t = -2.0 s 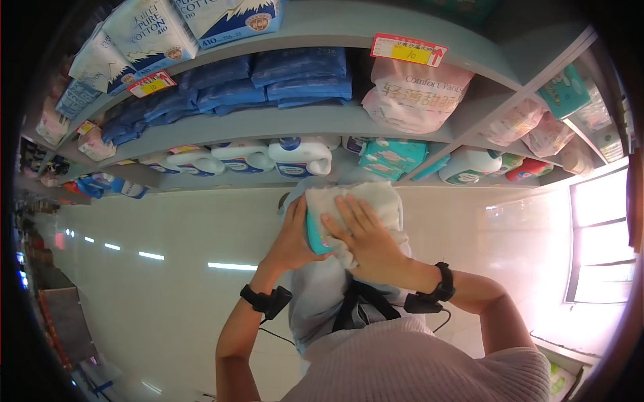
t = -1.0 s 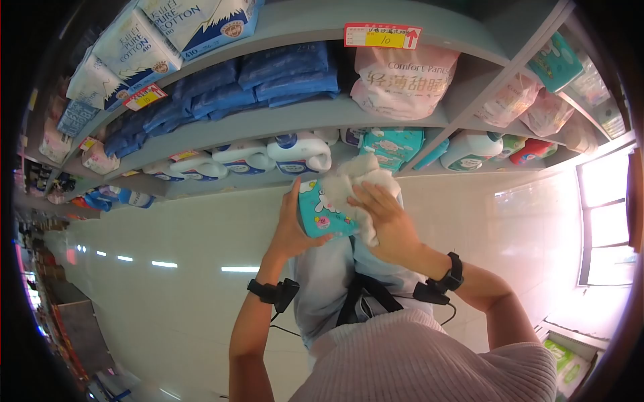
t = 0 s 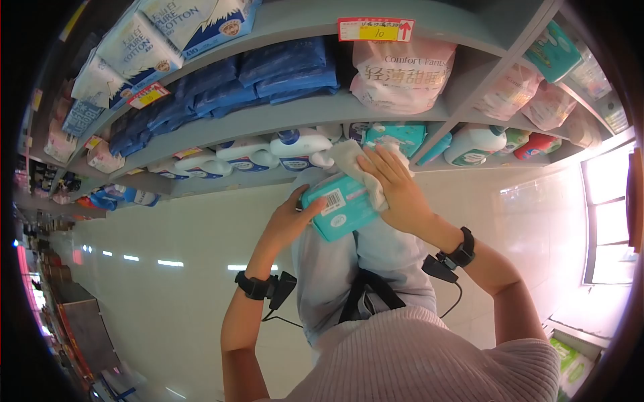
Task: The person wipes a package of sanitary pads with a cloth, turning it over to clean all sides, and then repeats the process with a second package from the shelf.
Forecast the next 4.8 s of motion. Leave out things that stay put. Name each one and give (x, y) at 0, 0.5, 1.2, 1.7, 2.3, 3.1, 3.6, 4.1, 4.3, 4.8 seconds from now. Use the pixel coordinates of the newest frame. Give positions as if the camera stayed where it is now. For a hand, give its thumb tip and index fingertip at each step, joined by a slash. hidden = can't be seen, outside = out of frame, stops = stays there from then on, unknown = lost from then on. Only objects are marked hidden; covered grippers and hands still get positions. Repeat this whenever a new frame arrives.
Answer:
white cloth: (366, 169) (342, 154) (330, 180) (344, 162) (336, 185) (296, 179) (302, 199) (329, 214) (351, 204) (357, 196)
teal sanitary pad package: (341, 205) (315, 188) (308, 202) (312, 192) (322, 220) (325, 205) (350, 190) (337, 186) (325, 193) (326, 195)
left hand: (326, 206)/(307, 187) (323, 213)/(286, 167) (317, 211)/(293, 179) (323, 209)/(297, 172) (304, 197)/(302, 198) (324, 238)/(295, 195) (325, 228)/(312, 200) (326, 227)/(314, 193) (329, 235)/(303, 188) (332, 236)/(301, 174)
right hand: (379, 195)/(360, 160) (350, 177)/(333, 145) (345, 222)/(321, 198) (333, 199)/(321, 172) (343, 222)/(317, 200) (296, 204)/(277, 192) (319, 244)/(304, 231) (355, 260)/(333, 250) (374, 239)/(359, 227) (366, 231)/(348, 214)

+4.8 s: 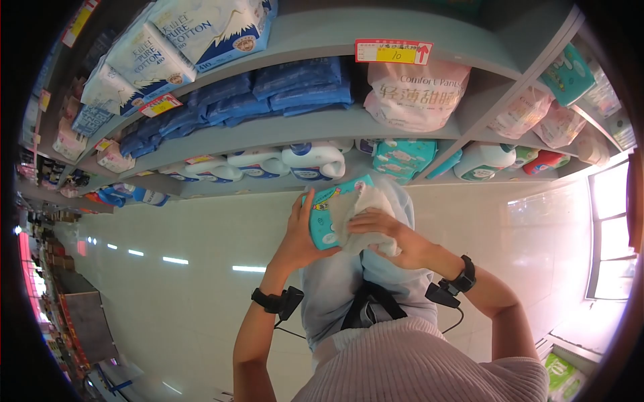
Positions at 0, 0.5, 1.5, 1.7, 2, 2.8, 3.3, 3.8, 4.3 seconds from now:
white cloth: (366, 216) (355, 190) (400, 204) (390, 197) (376, 192) (341, 199) (348, 215) (357, 195) (370, 204)
teal sanitary pad package: (336, 211) (334, 218) (339, 206) (349, 217) (339, 213) (316, 226) (324, 202) (320, 221) (319, 218)
left hand: (339, 251)/(312, 189) (340, 248)/(312, 190) (313, 197)/(309, 184) (331, 205)/(325, 206) (345, 246)/(314, 197) (336, 234)/(312, 197) (335, 230)/(312, 193) (342, 237)/(315, 196) (344, 236)/(318, 197)
right hand: (373, 250)/(356, 233) (353, 221)/(338, 191) (404, 212)/(386, 215) (393, 218)/(394, 182) (371, 222)/(370, 181) (325, 230)/(309, 212) (352, 260)/(327, 244) (340, 229)/(329, 195) (350, 248)/(341, 217)

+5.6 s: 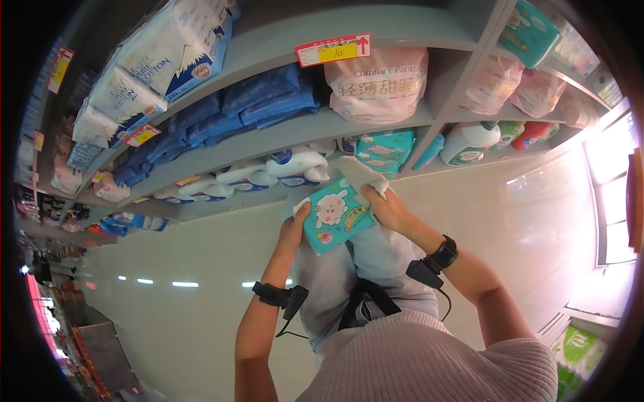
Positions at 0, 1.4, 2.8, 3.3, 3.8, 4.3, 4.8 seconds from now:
white cloth: (364, 176) (357, 255) outside outside outside outside outside
teal sanitary pad package: (334, 214) (316, 158) outside outside stops
left hand: (310, 204)/(312, 213) (291, 240)/(277, 177) (288, 226)/(299, 215) (308, 227)/(319, 219) (314, 233)/(322, 225) (320, 232)/(328, 224) (310, 237)/(318, 227)
right hand: (365, 186)/(361, 189) (315, 215)/(331, 146) outside outside outside outside outside

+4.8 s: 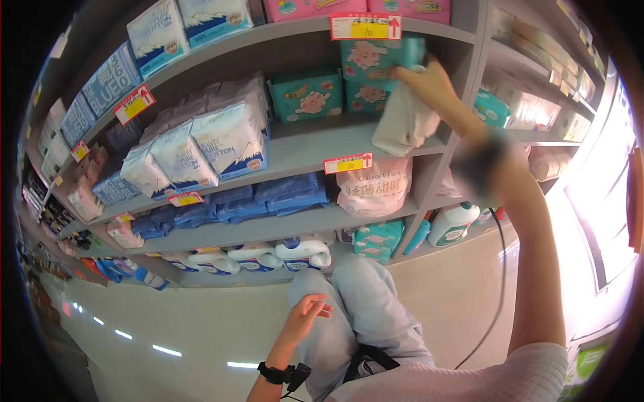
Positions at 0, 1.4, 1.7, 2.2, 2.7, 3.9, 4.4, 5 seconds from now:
white cloth: (406, 119) (336, 262) (332, 268) (319, 276) (331, 257) (343, 268) (360, 264) (362, 260)
teal sanitary pad package: (380, 59) (318, 283) (312, 287) (329, 282) (326, 282) (314, 284) (321, 274) (323, 292)
left hand: (323, 302)/(328, 296) (336, 298)/(309, 271) (334, 300)/(308, 270) (334, 302)/(314, 272) (336, 301)/(319, 271) (338, 297)/(315, 268) (328, 297)/(308, 273) (317, 278)/(317, 283)
right hand: (392, 73)/(415, 60) (338, 290)/(318, 271) (332, 294)/(311, 278) (329, 304)/(310, 296) (336, 264)/(326, 251) (337, 308)/(326, 278) (369, 255)/(355, 258) (359, 275)/(362, 249)

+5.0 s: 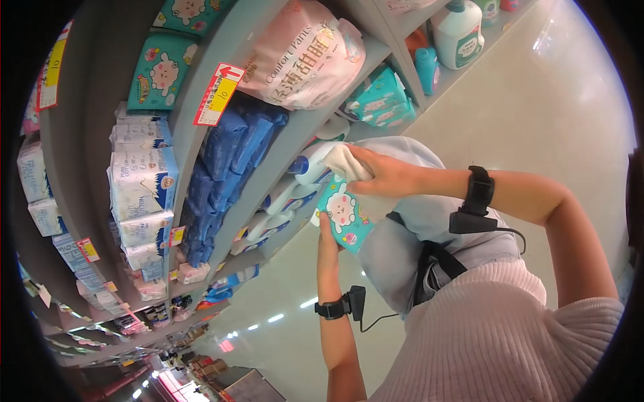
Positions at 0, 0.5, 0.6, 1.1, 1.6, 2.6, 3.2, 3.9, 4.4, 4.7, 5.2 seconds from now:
white cloth: (348, 164) (352, 173) (351, 179) (355, 205) (347, 184) (336, 219) (371, 190) (366, 179) (410, 180) (352, 179) (333, 219)
teal sanitary pad package: (344, 213) (346, 211) (347, 215) (361, 187) (342, 210) (367, 185) (344, 205) (346, 210) (351, 202) (343, 214) (367, 186)
left hand: (318, 212)/(333, 206) (370, 243)/(325, 202) (369, 242)/(323, 204) (364, 231)/(316, 208) (365, 239)/(317, 208) (367, 241)/(337, 218) (369, 238)/(327, 209) (366, 239)/(327, 210) (365, 236)/(325, 210) (364, 236)/(326, 209) (366, 246)/(337, 222)
right hand: (353, 187)/(343, 148) (353, 186)/(347, 163) (358, 197)/(339, 171) (360, 250)/(333, 235) (368, 207)/(336, 185) (344, 267)/(339, 253) (390, 226)/(377, 222) (356, 169)/(354, 174) (404, 161)/(399, 171) (343, 205)/(330, 172) (345, 269)/(319, 245)

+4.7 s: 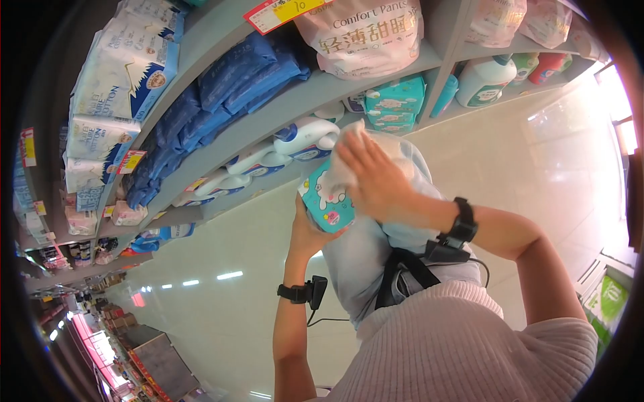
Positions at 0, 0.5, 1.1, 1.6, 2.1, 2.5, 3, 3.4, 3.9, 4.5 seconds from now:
white cloth: (364, 163) (322, 198) (375, 178) (361, 160) (347, 155) (335, 196) (306, 214) (320, 209) (347, 177) (307, 197)
teal sanitary pad package: (332, 197) (362, 176) (335, 187) (344, 195) (331, 203) (317, 203) (349, 173) (358, 170) (327, 191) (364, 171)
left hand: (349, 227)/(314, 185) (340, 237)/(316, 203) (350, 225)/(310, 183) (317, 199)/(322, 202) (348, 235)/(305, 178) (336, 225)/(304, 183) (325, 218)/(303, 187) (330, 215)/(308, 183) (343, 220)/(309, 177) (334, 222)/(308, 189)
right hand: (344, 187)/(342, 147) (318, 257)/(298, 223) (394, 197)/(368, 172) (367, 167)/(362, 133) (360, 177)/(346, 139) (355, 244)/(330, 223) (327, 246)/(290, 222) (345, 248)/(308, 232) (365, 196)/(341, 154) (318, 241)/(285, 209)

